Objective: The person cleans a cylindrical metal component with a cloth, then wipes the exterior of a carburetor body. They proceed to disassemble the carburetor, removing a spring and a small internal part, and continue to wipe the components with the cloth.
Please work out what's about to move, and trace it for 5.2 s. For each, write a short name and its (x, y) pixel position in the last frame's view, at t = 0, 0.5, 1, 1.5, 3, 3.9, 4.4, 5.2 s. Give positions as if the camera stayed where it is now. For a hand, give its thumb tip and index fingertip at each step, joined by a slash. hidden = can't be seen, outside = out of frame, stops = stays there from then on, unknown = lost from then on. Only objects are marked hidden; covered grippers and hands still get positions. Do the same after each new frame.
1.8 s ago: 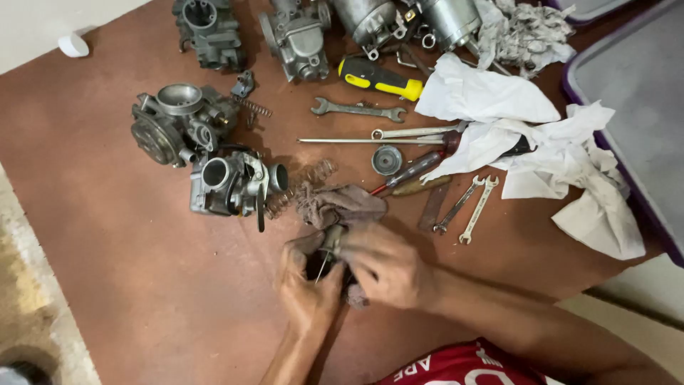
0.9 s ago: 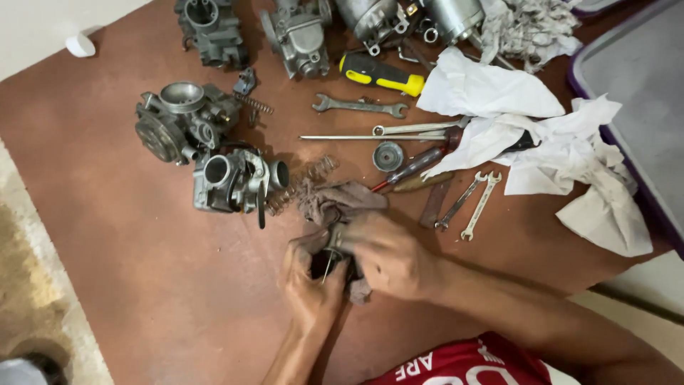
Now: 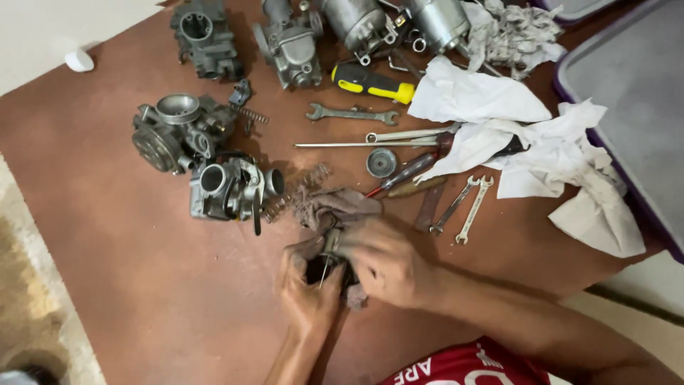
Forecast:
brass cylindrical throttle slide: (332, 244) (327, 249) (322, 256) (319, 255) (311, 269) (271, 264) (282, 260) (278, 272)
long coil spring: (296, 192) (296, 192) (296, 192) (296, 192) (296, 192) (298, 209) (303, 272) (294, 297)
dirty brown cloth: (339, 207) (339, 207) (339, 207) (339, 207) (350, 224) (328, 222) (325, 284) (306, 270)
left hand: (339, 266)/(319, 245) (341, 259)/(315, 252) (333, 269)/(309, 256) (330, 268)/(307, 257) (331, 283)/(299, 262) (289, 271)/(256, 258) (297, 266)/(267, 247) (296, 277)/(264, 251)
right hand: (352, 254)/(338, 249) (356, 241)/(344, 234) (340, 267)/(311, 260) (338, 263)/(306, 266) (337, 255)/(317, 224) (328, 215)/(322, 199) (330, 286)/(323, 266) (314, 310)/(301, 298)

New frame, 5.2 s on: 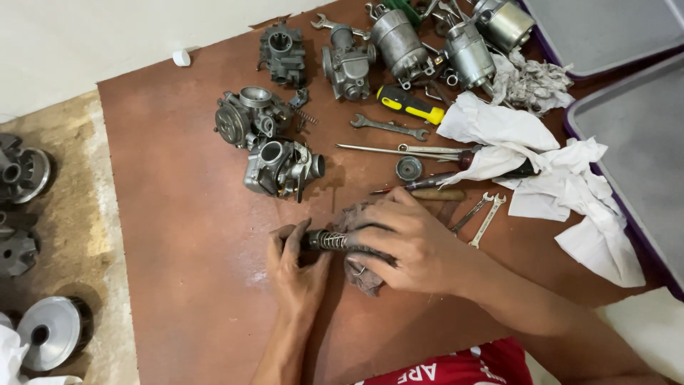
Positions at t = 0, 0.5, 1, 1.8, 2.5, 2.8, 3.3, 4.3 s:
brass cylindrical throttle slide: (314, 241) (319, 242) (329, 243) (359, 186) (372, 186) (359, 199) (357, 202) (370, 211)
long coil spring: (342, 242) (353, 237) (364, 237) (383, 237) (379, 244) (363, 244) (354, 237) (354, 239)
dirty brown cloth: (358, 217) (357, 219) (360, 214) (380, 235) (380, 235) hidden hidden (378, 248)
left hand: (328, 250)/(307, 220) (328, 251)/(299, 227) (340, 248)/(299, 227) (406, 276)/(331, 228) (407, 271)/(346, 222) (373, 245)/(337, 210) (362, 246)/(338, 209) (352, 261)/(324, 202)
right hand: (355, 257)/(349, 241) (384, 250)/(350, 224) (345, 257)/(345, 232) (377, 191)/(346, 205) (391, 187)/(353, 205) (374, 203)/(342, 215) (367, 209)/(343, 195) (382, 232)/(363, 196)

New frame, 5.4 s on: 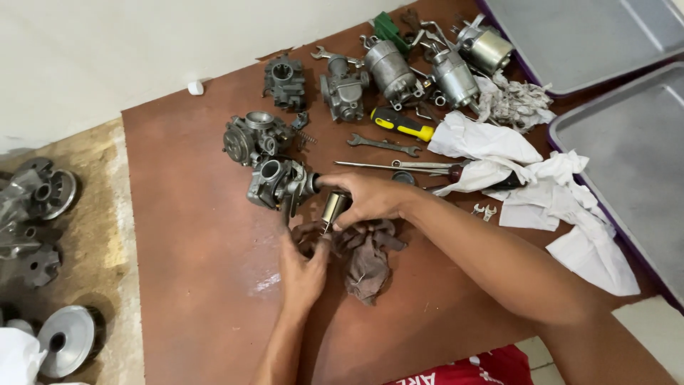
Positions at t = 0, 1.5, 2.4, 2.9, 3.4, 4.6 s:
brass cylindrical throttle slide: (335, 206) (366, 218) (380, 186) (357, 201) (338, 191) (320, 193)
long coil spring: (326, 228) (342, 249) (338, 186) (329, 195) (319, 193) hidden
silver carburetor body with black lever: (281, 183) (281, 183) (281, 183) (281, 189) (275, 191) (268, 190)
left hand: (325, 239)/(286, 209) (283, 223)/(312, 214) (238, 215)/(231, 208) (246, 199)/(240, 192) (253, 192)/(242, 186) (263, 194)/(247, 189)
right hand: (338, 226)/(316, 186) (358, 244)/(349, 222) (364, 186)/(365, 180) (341, 203)/(336, 199) (332, 204)/(323, 180) (321, 207)/(324, 189)

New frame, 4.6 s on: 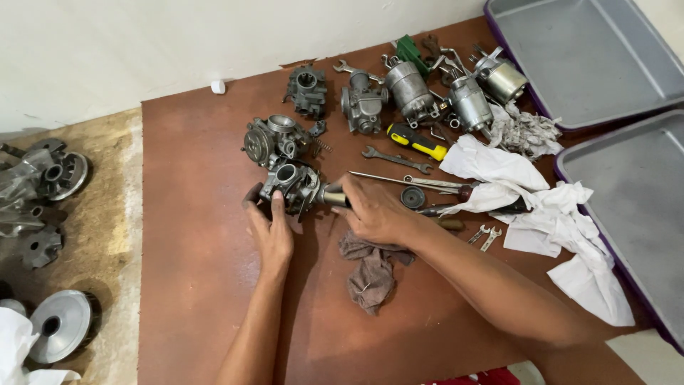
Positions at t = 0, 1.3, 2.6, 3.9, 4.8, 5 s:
right hand: (334, 209)/(339, 192) (336, 211)/(330, 190) (331, 207)/(319, 181) (337, 209)/(309, 183) (338, 204)/(327, 188) (337, 205)/(327, 190)

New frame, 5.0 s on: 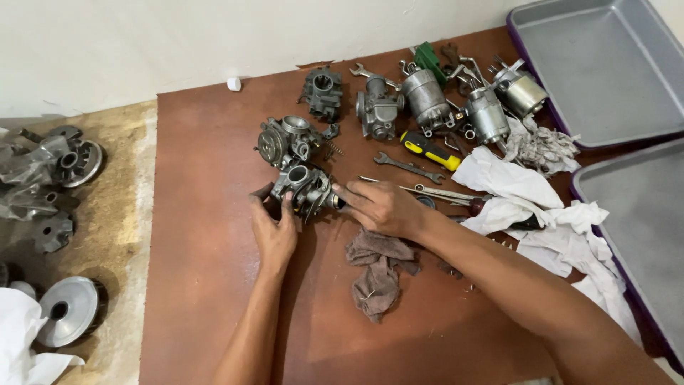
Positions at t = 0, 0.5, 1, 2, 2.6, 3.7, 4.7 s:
round grey carburetor cap: (424, 202) (424, 202) (424, 202) hidden hidden (421, 212) (367, 210)
left hand: (291, 195)/(272, 187) (291, 195)/(272, 187) (291, 194)/(272, 187) (285, 195)/(276, 176) (336, 218)/(278, 179) stops
right hand: (347, 207)/(337, 191) (350, 207)/(340, 192) (341, 208)/(335, 189) (339, 205)/(335, 192) (337, 210)/(344, 204) (420, 208)/(414, 199) (360, 218)/(359, 197)

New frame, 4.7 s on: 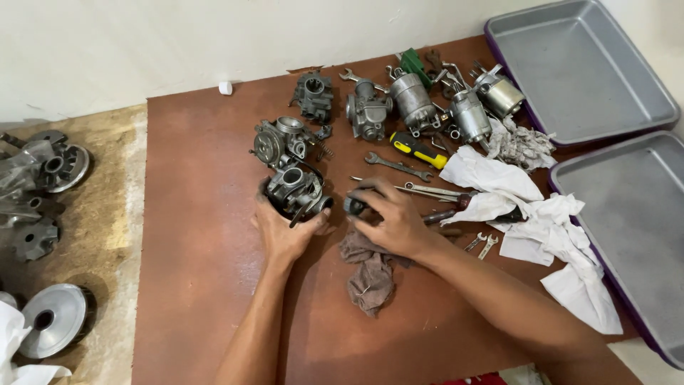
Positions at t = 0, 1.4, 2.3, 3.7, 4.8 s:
silver carburetor body with black lever: (295, 194) (295, 193) (297, 191) (300, 188) (309, 206)
round grey carburetor cap: (357, 206) (331, 209) (331, 207) (336, 195) (348, 199)
left hand: (326, 210)/(270, 178) (317, 215)/(270, 175) (323, 212)/(273, 177) (320, 208)/(269, 183) (275, 203)/(266, 188)
right hand: (349, 215)/(349, 194) (326, 216)/(327, 205) (326, 214)/(326, 202) (331, 207)/(336, 181) (347, 214)/(342, 185)

